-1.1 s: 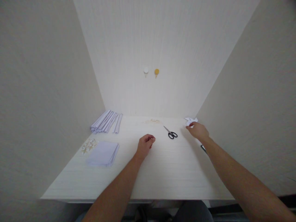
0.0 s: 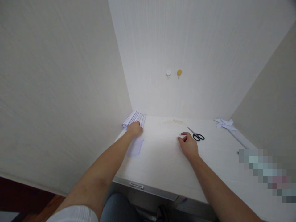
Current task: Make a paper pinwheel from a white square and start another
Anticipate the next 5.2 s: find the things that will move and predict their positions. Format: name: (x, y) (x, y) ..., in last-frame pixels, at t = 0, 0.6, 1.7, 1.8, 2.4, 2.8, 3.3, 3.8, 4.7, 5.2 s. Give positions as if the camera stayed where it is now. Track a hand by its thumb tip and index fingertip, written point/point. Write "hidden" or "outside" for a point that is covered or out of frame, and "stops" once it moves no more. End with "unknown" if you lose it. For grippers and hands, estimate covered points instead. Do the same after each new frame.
white paper square: (136, 147) (136, 147) (136, 146) (136, 147) (132, 132) (168, 131) (175, 143) (187, 92) (188, 99) (186, 104)
left hand: (142, 127)/(140, 124) (136, 156)/(136, 150) (135, 155)/(135, 152) (135, 154)/(134, 152) (124, 132)/(126, 132) (150, 137)/(151, 136) (156, 147)/(156, 146) (172, 101)/(167, 94) (178, 101)/(175, 90) (179, 99)/(177, 94)
right hand: (179, 137)/(181, 135) (179, 138)/(179, 139) (179, 138)/(179, 139) (179, 139)/(179, 140) (178, 138)/(179, 141) (182, 145)/(185, 125) (191, 164)/(187, 143) (197, 106)/(193, 108) (186, 110)/(183, 107) (186, 112)/(181, 108)

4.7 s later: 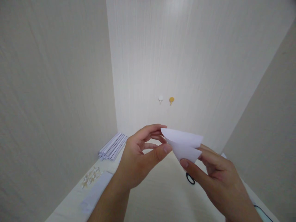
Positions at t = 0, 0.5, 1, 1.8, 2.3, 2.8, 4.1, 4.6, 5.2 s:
white paper square: (184, 142) (181, 149) (185, 149) (193, 149) (192, 149) (192, 149) (195, 151) stops
left hand: (170, 147)/(166, 127) (171, 145)/(168, 134) (173, 144)/(169, 134) (178, 147)/(173, 140) (177, 147)/(172, 141) (179, 145)/(172, 140) (175, 144)/(175, 139) (176, 144)/(176, 140) (176, 144)/(178, 139)
right hand: (181, 159)/(176, 152) (181, 164)/(175, 153) (190, 154)/(189, 154) (203, 153)/(212, 143) (202, 152)/(212, 136) (202, 151)/(209, 130) (203, 152)/(203, 145) (200, 151)/(199, 143) (198, 150)/(196, 145)

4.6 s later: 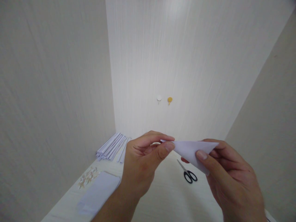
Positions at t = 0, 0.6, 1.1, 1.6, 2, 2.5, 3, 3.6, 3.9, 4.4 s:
left hand: (175, 145)/(175, 141) (175, 145)/(176, 139) (174, 144)/(174, 141) (173, 144)/(174, 140) (174, 144)/(173, 141) (173, 142)/(171, 145) (174, 143)/(170, 147) (177, 145)/(179, 152) stops
right hand: (197, 151)/(196, 144) (195, 150)/(194, 145) (195, 150)/(192, 145) (194, 150)/(191, 147) (194, 150)/(192, 146) (191, 150)/(188, 147) (191, 151)/(189, 147) (192, 149)/(190, 149) (191, 149)/(189, 148) (191, 149)/(188, 147)

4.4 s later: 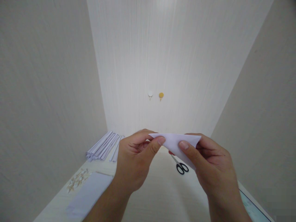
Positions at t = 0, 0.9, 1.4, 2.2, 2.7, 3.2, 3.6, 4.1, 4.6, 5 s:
white paper square: (176, 143) (175, 145) (171, 152) (183, 131) (179, 131) (175, 133) (173, 133) (168, 138) (166, 140) (165, 143)
left hand: (167, 137)/(167, 146) (168, 143)/(165, 145) (162, 153)/(163, 157) (172, 144)/(171, 148) (168, 146)/(165, 151) (166, 146)/(161, 152) (164, 147)/(160, 152) (165, 145)/(163, 148) (162, 139)/(161, 141) (161, 138)/(160, 139)
right hand: (179, 142)/(177, 140) (179, 141)/(177, 142) (172, 147)/(171, 154) (171, 143)/(170, 148) (178, 137)/(175, 148) (186, 136)/(182, 144) (190, 134)/(184, 143) (187, 137)/(181, 143) (184, 136)/(178, 146) (183, 138)/(178, 149)

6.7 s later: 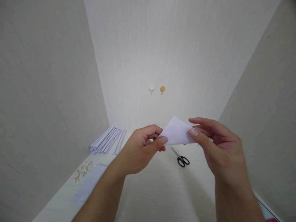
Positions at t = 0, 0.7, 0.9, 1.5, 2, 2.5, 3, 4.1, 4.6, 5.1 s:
white paper square: (177, 133) (175, 132) (174, 133) (176, 137) (176, 138) (178, 142) (178, 124) (167, 134) (156, 176) (156, 198)
left hand: (170, 138)/(168, 142) (168, 138)/(167, 140) (168, 137)/(168, 140) (170, 138)/(174, 139) (169, 139)/(171, 144) (166, 145)/(161, 155) (166, 135)/(163, 145) (164, 133)/(164, 136) (155, 176)/(149, 182) (147, 211)/(144, 212)
right hand: (189, 130)/(191, 122) (182, 135)/(183, 124) (180, 135)/(179, 130) (182, 133)/(179, 134) (181, 134)/(183, 123) (183, 133)/(184, 132) (164, 137)/(163, 140) (182, 133)/(181, 140) (170, 181)/(173, 186) (162, 212)/(167, 210)

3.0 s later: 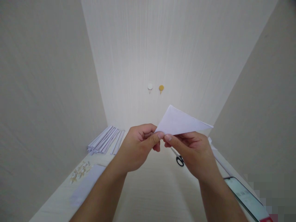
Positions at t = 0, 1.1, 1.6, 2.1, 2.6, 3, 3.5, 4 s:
white paper square: (178, 123) (167, 133) (155, 176) (156, 198) (152, 162) (151, 158) (143, 169) outside
left hand: (166, 134)/(163, 145) (164, 132)/(163, 135) (154, 176)/(148, 182) (146, 212)/(143, 213) (153, 165)/(150, 174) (156, 164)/(153, 173) (150, 179)/(146, 181) outside
right hand: (164, 136)/(163, 140) (182, 132)/(180, 139) (169, 180)/(173, 185) (161, 213)/(167, 210) (154, 175)/(159, 178) (158, 163)/(161, 166) (184, 171)/(185, 170) unknown

